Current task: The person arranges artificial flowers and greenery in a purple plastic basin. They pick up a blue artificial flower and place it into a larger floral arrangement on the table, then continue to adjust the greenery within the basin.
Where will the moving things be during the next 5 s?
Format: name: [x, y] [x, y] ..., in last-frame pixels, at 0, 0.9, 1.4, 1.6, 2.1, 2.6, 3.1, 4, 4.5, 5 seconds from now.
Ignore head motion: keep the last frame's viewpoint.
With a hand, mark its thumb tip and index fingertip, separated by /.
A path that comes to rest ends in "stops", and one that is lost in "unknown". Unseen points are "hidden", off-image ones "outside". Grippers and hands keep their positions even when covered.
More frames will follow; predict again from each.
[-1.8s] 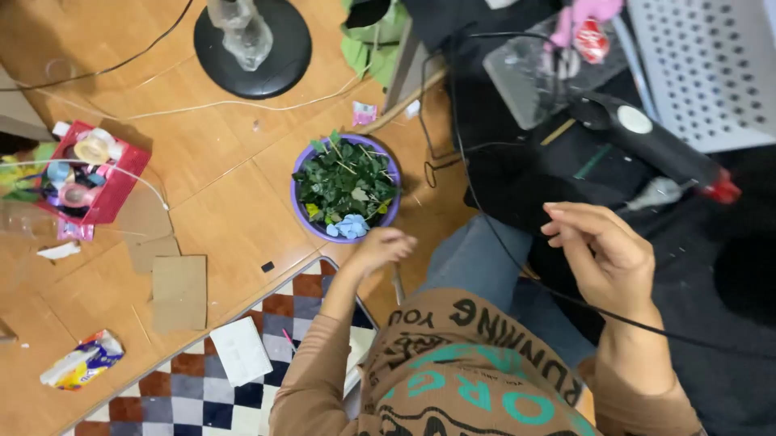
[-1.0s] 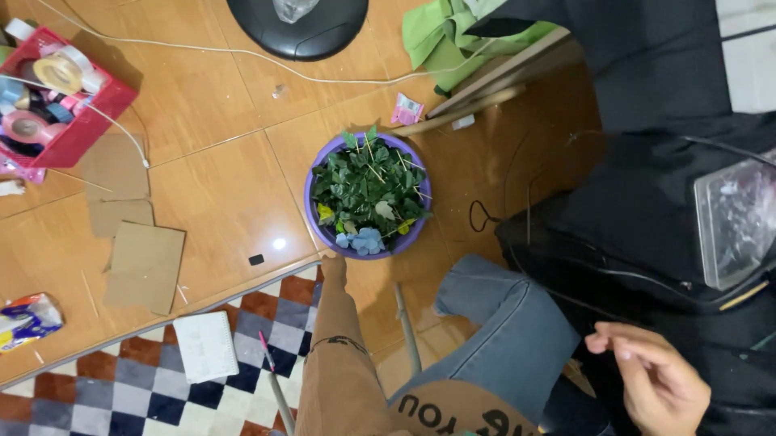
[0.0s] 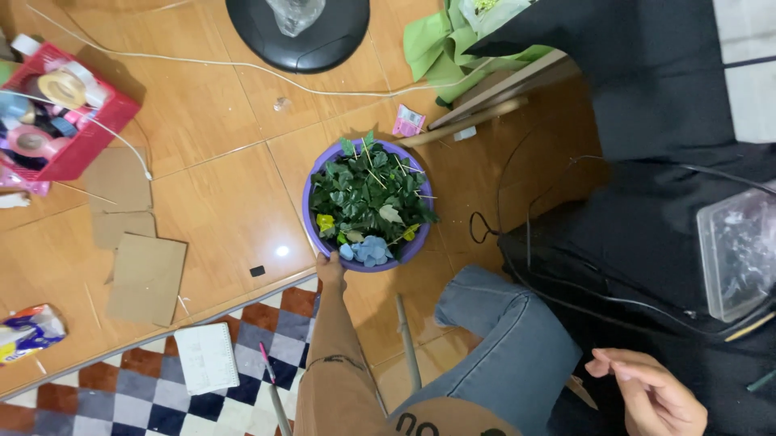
purple plastic basin of leaves: [369, 203] [398, 250] [477, 414] outside outside outside outside outside outside outside
blue artificial hydrangea: [369, 251] [371, 358] outside outside outside outside outside outside outside outside
left hand: [334, 250]/[333, 252] [284, 338]/[286, 335] outside outside outside outside outside outside outside outside
right hand: [619, 373]/[611, 366] outside outside outside outside outside outside outside outside outside

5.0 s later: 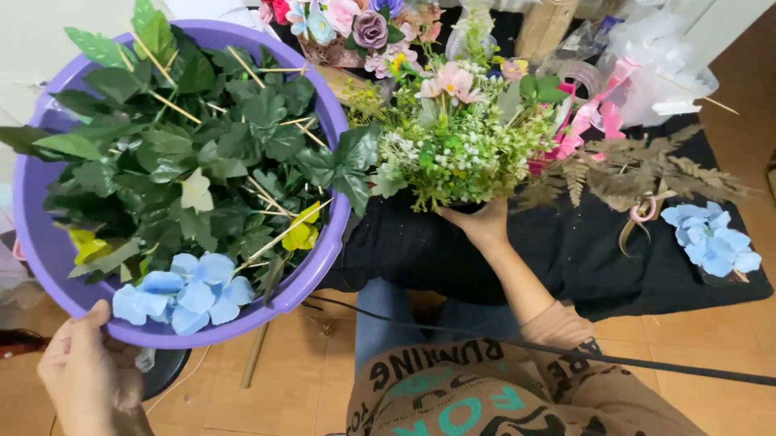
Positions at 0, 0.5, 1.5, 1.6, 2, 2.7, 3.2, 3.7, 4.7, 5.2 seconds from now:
purple plastic basin of leaves: [182, 184] [187, 186] [362, 90] [367, 97] [382, 105] [398, 92] [393, 121] [403, 128] stops
blue artificial hydrangea: [188, 293] [192, 294] [336, 167] [344, 174] [369, 175] [379, 157] [377, 177] [383, 184] stops
green and white floral arrangement: [458, 139] [512, 119] [591, 133] stops
left hand: [101, 304]/[105, 322] [108, 307]/[113, 327] [279, 161]/[279, 167] [285, 166]/[285, 172] [314, 184]/[312, 196] [294, 219]/[316, 192] [296, 230]/[312, 197] [297, 236]/[301, 195] [297, 277]/[302, 262] [369, 224]/[375, 214]
right hand: [442, 207]/[478, 176] [479, 190]/[528, 155] [471, 222]/[473, 193] [474, 187]/[465, 162] [460, 167]/[466, 149] [466, 156]/[463, 148] [460, 173]/[463, 162] [465, 185]/[469, 173] [476, 221]/[469, 213] [474, 223]/[467, 215]

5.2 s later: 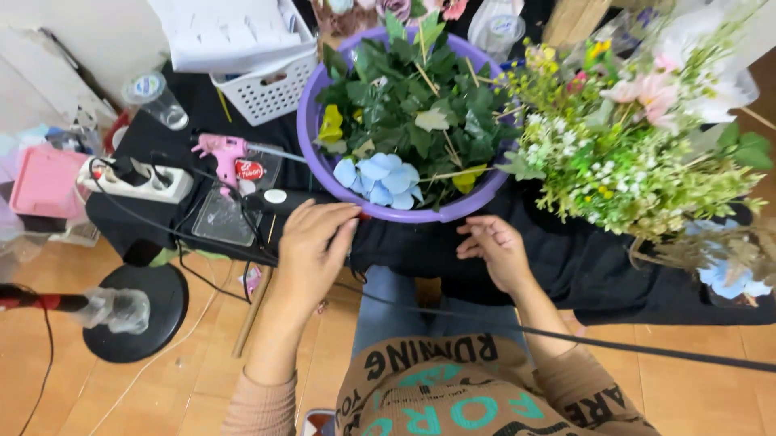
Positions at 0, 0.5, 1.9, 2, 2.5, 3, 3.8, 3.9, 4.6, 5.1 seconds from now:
blue artificial hydrangea: [382, 179] [357, 174] [474, 169] [505, 159] [646, 95] outside [735, 127] [729, 130] [718, 112] [656, 136]
left hand: [354, 222]/[361, 212] [409, 180]/[415, 177] [415, 191]/[415, 145] [404, 222]/[408, 186] [338, 344]/[329, 343] [539, 296]/[541, 293] [676, 238]/[658, 183] [677, 241]/[665, 187] [667, 243]/[668, 187] [659, 245]/[663, 189]
right hand: [476, 229]/[469, 220] [472, 235]/[465, 226] [524, 154]/[520, 152] [558, 149]/[554, 148] [598, 146]/[598, 142] outside [716, 77]/[719, 73] [707, 81]/[714, 72] [681, 103]/[707, 68] [643, 125]/[654, 106]

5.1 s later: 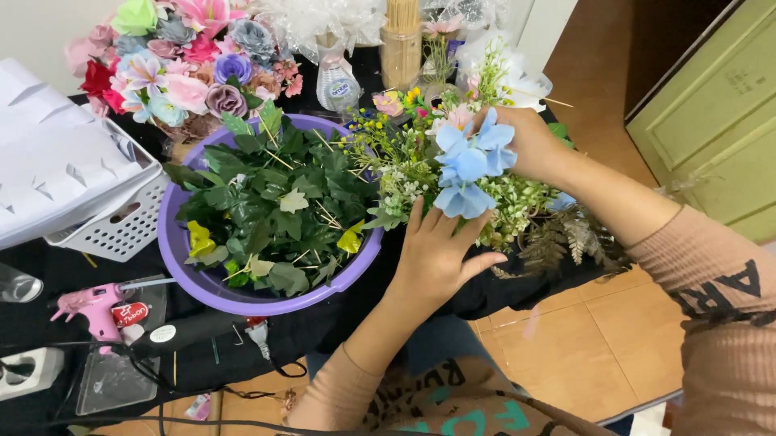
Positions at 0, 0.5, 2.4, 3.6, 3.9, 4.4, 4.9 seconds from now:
blue artificial hydrangea: [473, 162] [445, 169] [436, 170] stops
bunch of green leaf picks: hidden hidden [263, 272] [162, 206] [162, 208] [185, 202] [192, 205]
left hand: [509, 255]/[491, 208] [503, 255]/[492, 203] [264, 286]/[240, 262] [183, 237]/[165, 222] [186, 241]/[166, 223] [203, 234]/[186, 220] [215, 235]/[208, 219]
right hand: [469, 148]/[469, 131] [469, 166]/[469, 148] [587, 287]/[569, 266] [268, 265]/[240, 239] [281, 213]/[275, 203] [287, 183]/[289, 177] [251, 222]/[242, 219]

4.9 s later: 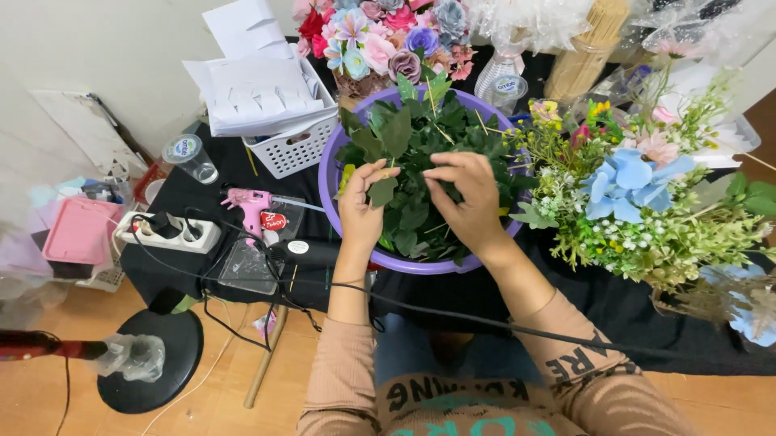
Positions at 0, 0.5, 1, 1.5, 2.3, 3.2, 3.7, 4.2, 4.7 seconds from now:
bunch of green leaf picks: [378, 145] [467, 139] [471, 133] [519, 59] [443, 64] [359, 156] [369, 141] [372, 140] [380, 146]
left hand: [385, 177]/[385, 161] [412, 189]/[399, 154] [450, 206]/[447, 198] [439, 236]/[435, 231] [437, 237]/[433, 235] [375, 205]/[373, 195] [380, 188]/[373, 180] [378, 192]/[374, 185] [398, 203]/[395, 193]
right hand: [427, 176]/[423, 170] [456, 169]/[443, 157] [449, 185]/[452, 162] [500, 117]/[497, 111] [442, 106]/[444, 95] [486, 180]/[480, 172] [446, 211]/[445, 195] [440, 202]/[443, 195] [433, 195]/[430, 184]

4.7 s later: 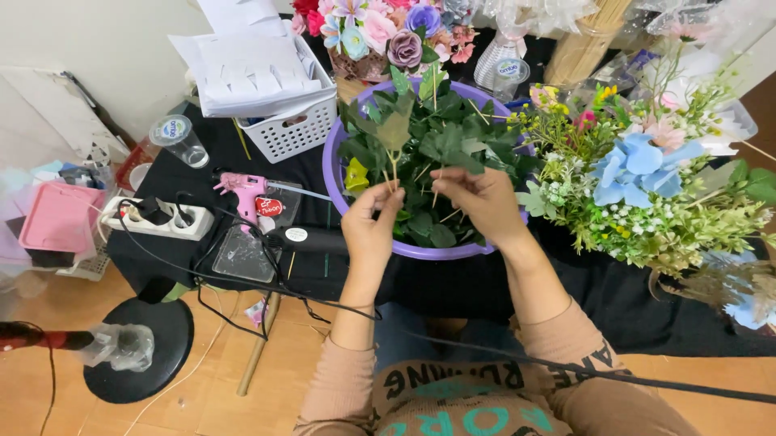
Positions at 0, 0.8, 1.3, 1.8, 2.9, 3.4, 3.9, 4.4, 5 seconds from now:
bunch of green leaf picks: [383, 133] [367, 129] [339, 122] [369, 145] [412, 147] [432, 149] [334, 128] [334, 122] [349, 133]
left hand: [401, 193]/[398, 183] [380, 181]/[375, 174] [345, 167]/[340, 165] [388, 189]/[381, 187] [430, 199]/[422, 187] [440, 205]/[439, 195] [364, 174]/[357, 169] [344, 174]/[332, 161] [361, 185]/[347, 185]
right hand: [438, 184]/[435, 173] [467, 199]/[461, 193] [460, 204]/[452, 195] [446, 218]/[436, 214] [442, 207]/[438, 201] [443, 200]/[444, 193] [474, 186]/[470, 178] [460, 200]/[456, 193] [458, 206]/[452, 198]

